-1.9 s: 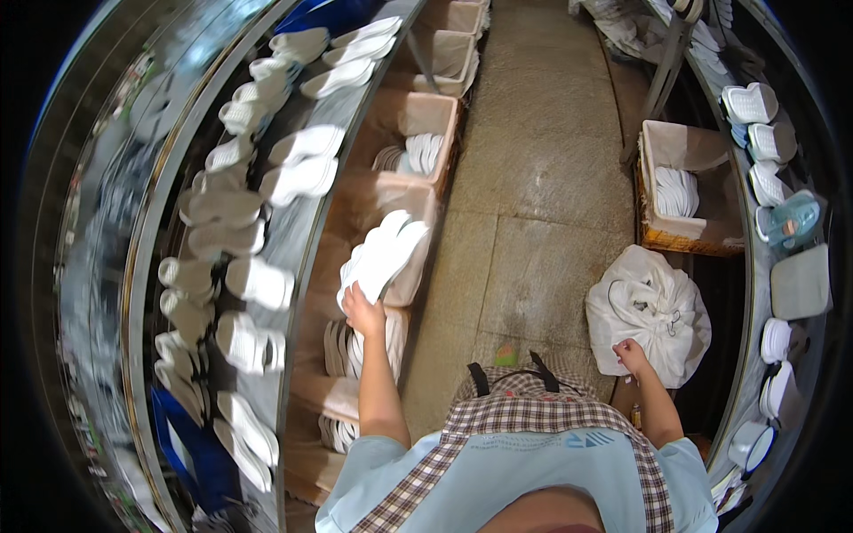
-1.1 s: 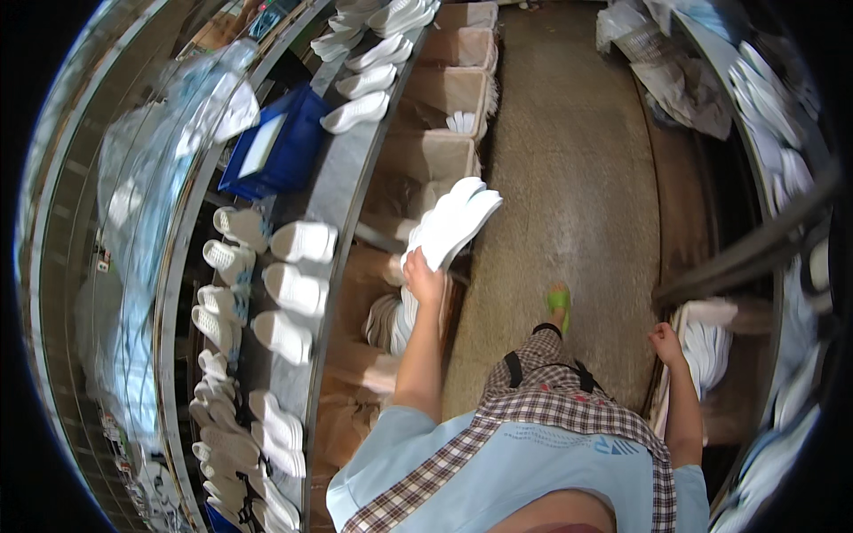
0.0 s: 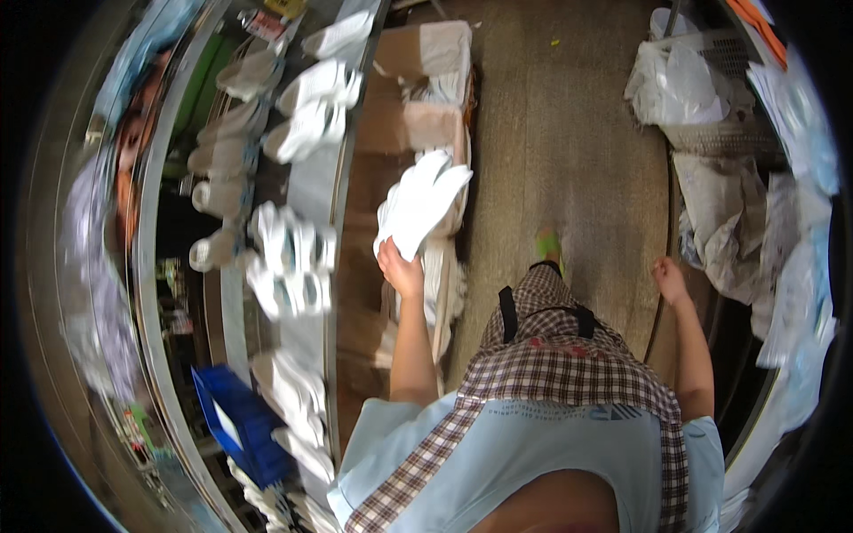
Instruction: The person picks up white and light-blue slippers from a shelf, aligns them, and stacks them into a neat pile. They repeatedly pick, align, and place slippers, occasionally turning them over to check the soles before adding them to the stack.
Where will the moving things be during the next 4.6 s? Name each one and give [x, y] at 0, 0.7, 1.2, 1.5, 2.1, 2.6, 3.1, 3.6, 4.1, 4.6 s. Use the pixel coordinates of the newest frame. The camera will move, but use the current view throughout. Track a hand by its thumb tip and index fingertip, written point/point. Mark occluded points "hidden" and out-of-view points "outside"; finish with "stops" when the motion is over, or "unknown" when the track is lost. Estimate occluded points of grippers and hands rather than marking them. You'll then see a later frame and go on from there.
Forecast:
stack of white and light-blue soles: [421, 203] [418, 69] [394, 86] [397, 100] [403, 102] [400, 89] stops
stack of white and light-blue soles: [251, 73] [251, 73] [251, 73] [251, 73] [251, 73] [251, 73] [251, 73] [273, 109] [275, 71] outside
left hand: [412, 254]/[390, 236] [406, 99]/[390, 89] [391, 99]/[383, 88] [403, 119]/[391, 106] [394, 94]/[381, 101] [436, 94]/[420, 89] [359, 12]/[333, 12] [261, 104]/[268, 120] [275, 73]/[278, 79] outside
right hand: [655, 271]/[655, 272] [632, 154]/[634, 158] [622, 158]/[625, 162] [606, 160]/[610, 166] [586, 146]/[588, 152] [570, 84]/[570, 85] [596, 108]/[597, 107] [578, 79]/[582, 82] [450, 29]/[449, 31] outside

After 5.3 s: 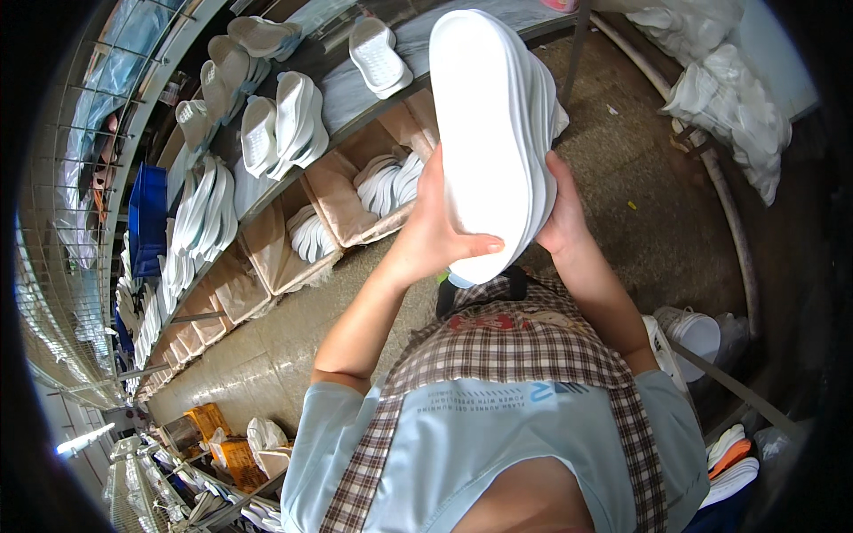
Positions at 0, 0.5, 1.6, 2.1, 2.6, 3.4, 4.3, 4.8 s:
stack of white and light-blue soles: [493, 144] [458, 159] [480, 190] [484, 187] [482, 188] [461, 142] [450, 138] [455, 131]
left hand: [505, 243]/[457, 140] [426, 141]/[446, 134] [469, 152]/[488, 176] [479, 156]/[488, 176] [473, 149]/[486, 176] [442, 139]/[475, 138] [426, 131]/[454, 121] [410, 132]/[435, 117]
right hand: [550, 152]/[511, 145] [530, 149]/[506, 142] [538, 189]/[500, 204] [538, 189]/[499, 203] [537, 190]/[500, 204] [519, 163]/[537, 128] [500, 203]/[538, 132] [504, 204]/[538, 134]

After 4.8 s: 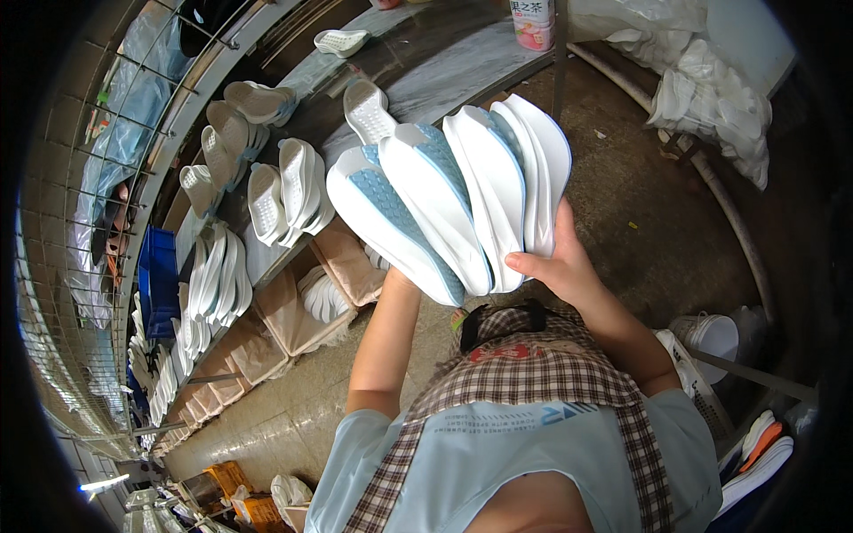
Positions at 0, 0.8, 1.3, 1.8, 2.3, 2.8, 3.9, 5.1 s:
stack of white and light-blue soles: [460, 197] [477, 201] [479, 218] [476, 230] [481, 239] [477, 251] [440, 278] [406, 292]
left hand: [414, 195]/[436, 177] [435, 208]/[436, 180] [429, 228]/[458, 216] [422, 234]/[452, 222] [433, 243]/[450, 215] [442, 252]/[456, 232] [450, 262]/[468, 245] [404, 251]/[422, 232]
right hand: [511, 257]/[534, 184] [527, 231]/[541, 171] [555, 204]/[536, 179] [557, 217]/[533, 190] [556, 253]/[533, 201] [548, 278]/[531, 228] [575, 248]/[514, 204] [558, 238]/[521, 240]

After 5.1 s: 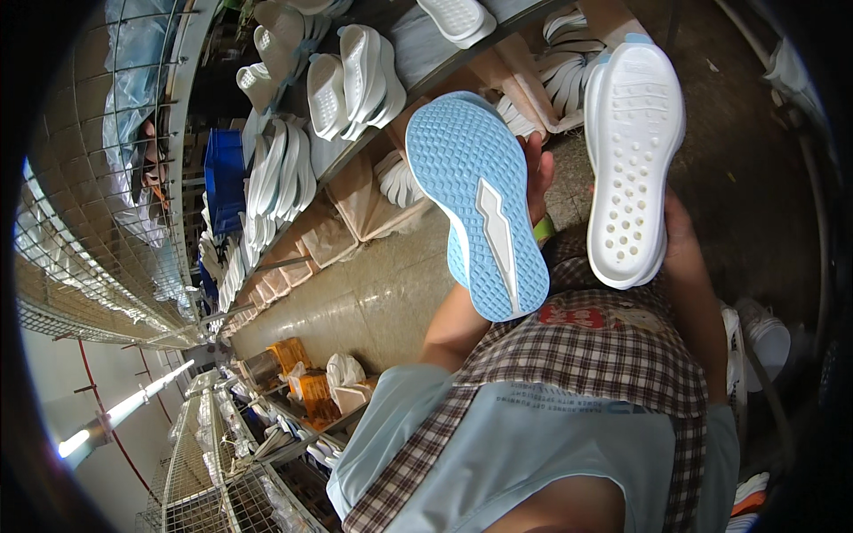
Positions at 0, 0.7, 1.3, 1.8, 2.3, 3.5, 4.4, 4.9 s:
stack of white and light-blue soles: [480, 207] [479, 194] [495, 154] [486, 157] [494, 159] [548, 185] [601, 171] [623, 156]
single white sole with blue tread: [457, 17] [457, 17] [457, 17] [457, 17] [457, 17] [457, 17] [457, 17] outside
left hand: [481, 160]/[507, 139] [472, 152]/[505, 130] [512, 141]/[543, 129] [492, 150]/[527, 150] [499, 161]/[524, 154] [540, 149]/[567, 123] [579, 147]/[571, 129] [483, 50]/[467, 18]
right hand: [667, 184]/[623, 168] [648, 182]/[621, 161] [641, 184]/[616, 167] [658, 183]/[621, 175] [657, 180]/[623, 176] [602, 247]/[647, 164] [632, 152]/[607, 136] [658, 141]/[610, 131]

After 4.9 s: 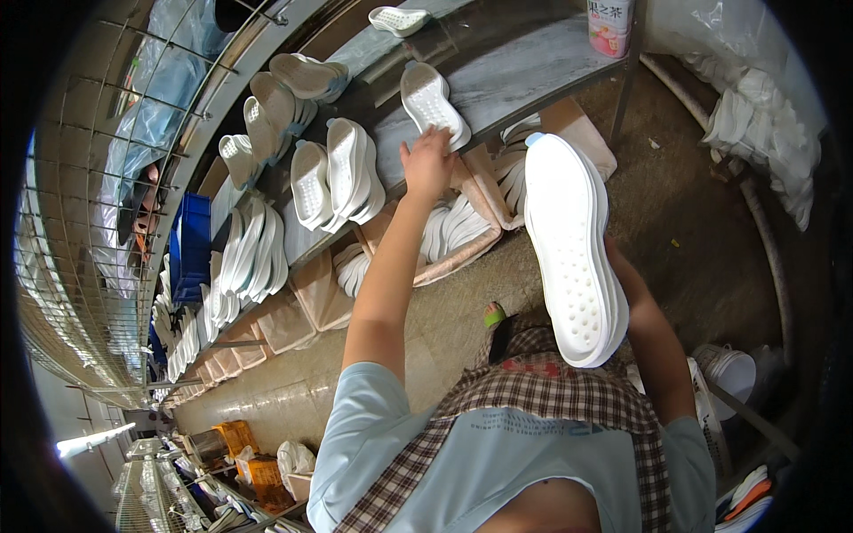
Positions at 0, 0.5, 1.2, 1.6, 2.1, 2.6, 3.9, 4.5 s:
stack of white and light-blue soles: [576, 248] [574, 245] [559, 288] [555, 311] [546, 323] [531, 338] [308, 425] [259, 405]
single white sole with blue tread: [435, 104] [547, 222] [493, 310] [482, 348] [468, 368] [458, 384] [262, 414] [223, 405]
left hand: [457, 157]/[446, 127] [512, 341]/[518, 305] [503, 296]/[531, 253] [512, 322]/[537, 281] [508, 339]/[529, 302] [499, 345]/[522, 311] [267, 430]/[248, 410] [238, 415]/[240, 410]
right hand: [605, 232]/[565, 229] [605, 234]/[562, 223] [580, 333]/[613, 252] [562, 353]/[622, 278] [558, 349]/[613, 293] [554, 351]/[595, 302] [289, 412]/[294, 412] [248, 399]/[252, 403]

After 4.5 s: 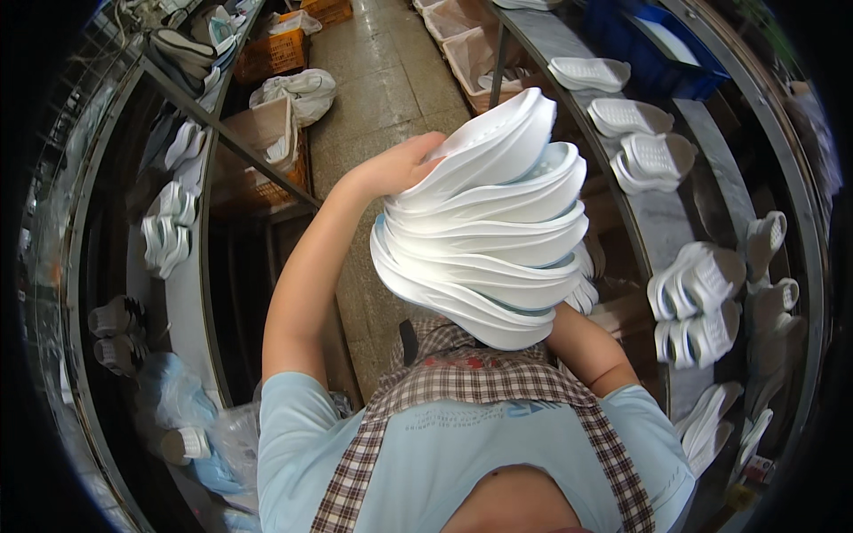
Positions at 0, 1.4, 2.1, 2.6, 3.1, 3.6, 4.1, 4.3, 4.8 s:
stack of white and light-blue soles: [480, 240] [481, 87] [560, 302] [574, 432] [578, 491] outside [583, 510] [610, 487] [667, 429]
single white sole with blue tread: [482, 149] [442, 57] [553, 227] [615, 383] [622, 465] hidden hidden hidden [688, 438]
left hand: [445, 162]/[449, 150] [474, 57]/[492, 76] [560, 257]/[572, 265] [606, 403]/[603, 399] [605, 485]/[595, 477] outside/[568, 532] [595, 488]/[592, 485] [630, 469]/[635, 460] [682, 432]/[699, 424]
right hand: [499, 227]/[479, 210] [508, 55]/[549, 81] [598, 324]/[628, 356] [590, 476]/[586, 491] [578, 522]/[562, 529] outside/[540, 531] outside [599, 505]/[596, 510] [658, 438]/[656, 438]

